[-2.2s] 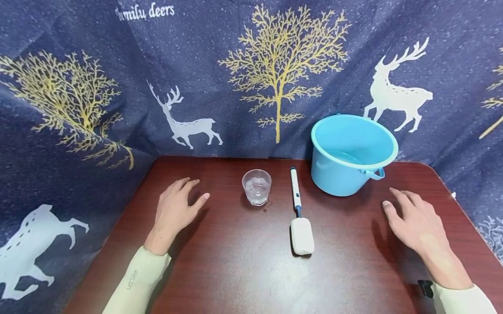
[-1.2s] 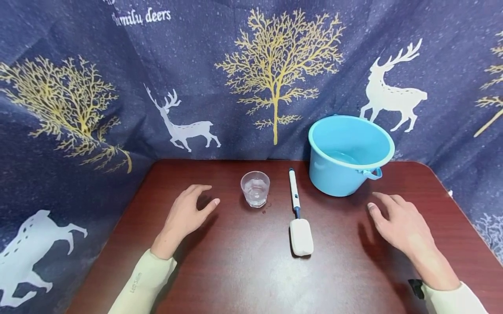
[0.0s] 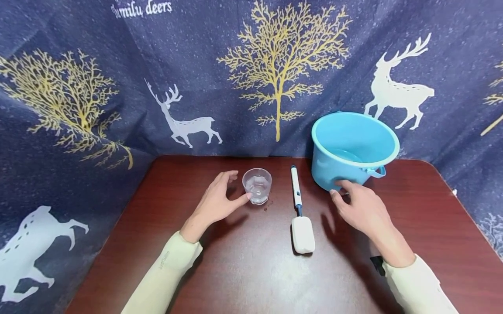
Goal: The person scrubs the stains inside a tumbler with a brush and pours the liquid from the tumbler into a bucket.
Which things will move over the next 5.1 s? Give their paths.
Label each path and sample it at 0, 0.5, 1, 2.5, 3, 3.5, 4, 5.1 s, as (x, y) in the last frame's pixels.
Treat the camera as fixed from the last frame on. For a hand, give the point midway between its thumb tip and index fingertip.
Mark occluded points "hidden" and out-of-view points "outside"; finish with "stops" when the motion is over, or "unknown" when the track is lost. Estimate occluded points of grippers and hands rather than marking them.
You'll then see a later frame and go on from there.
white and blue sponge brush: (299, 209) (299, 209) (299, 209) (298, 209) (295, 207) (290, 199) (289, 177) (275, 150)
left hand: (242, 184) (251, 180) (258, 181) (259, 185) stops
right hand: (333, 190) (316, 184) (302, 179) (293, 192) (290, 187) (285, 177) (293, 155) (283, 134)

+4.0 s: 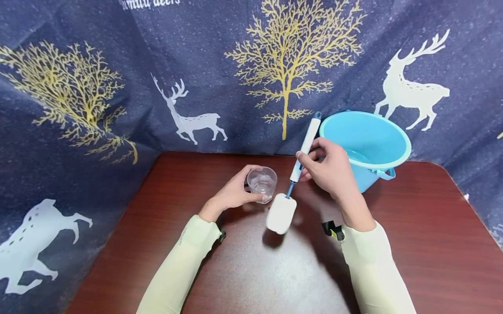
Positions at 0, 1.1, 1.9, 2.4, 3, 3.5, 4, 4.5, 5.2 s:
white and blue sponge brush: (296, 177) (283, 149) (274, 151) (272, 153) (261, 159) (262, 160) stops
right hand: (300, 154) (291, 132) (277, 137) (269, 144) (259, 160) (261, 162) (260, 164) stops

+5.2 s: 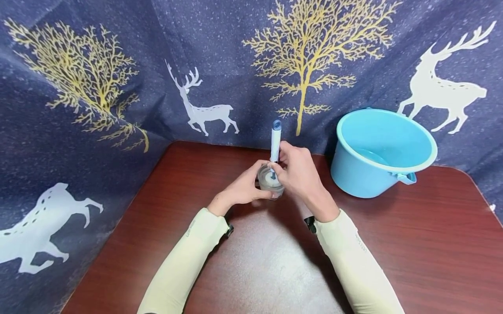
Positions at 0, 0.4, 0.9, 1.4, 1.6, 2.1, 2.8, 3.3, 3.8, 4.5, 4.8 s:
white and blue sponge brush: (274, 159) (274, 157) (270, 156) (274, 154) (276, 154) (273, 154) (273, 155) (277, 150) (280, 148) stops
right hand: (272, 161) (272, 161) (269, 161) (273, 157) (274, 156) (272, 158) (271, 159) (273, 153) (276, 149) stops

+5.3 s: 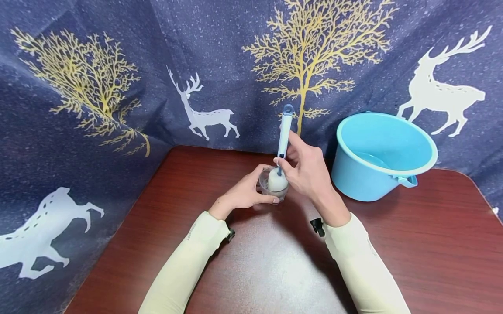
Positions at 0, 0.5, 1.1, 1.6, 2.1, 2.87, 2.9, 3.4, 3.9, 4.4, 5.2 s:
right hand: (277, 148) (284, 137) (280, 144) (276, 154) (276, 152) (277, 148) (277, 148) (279, 147) (280, 146) (280, 149) (280, 152)

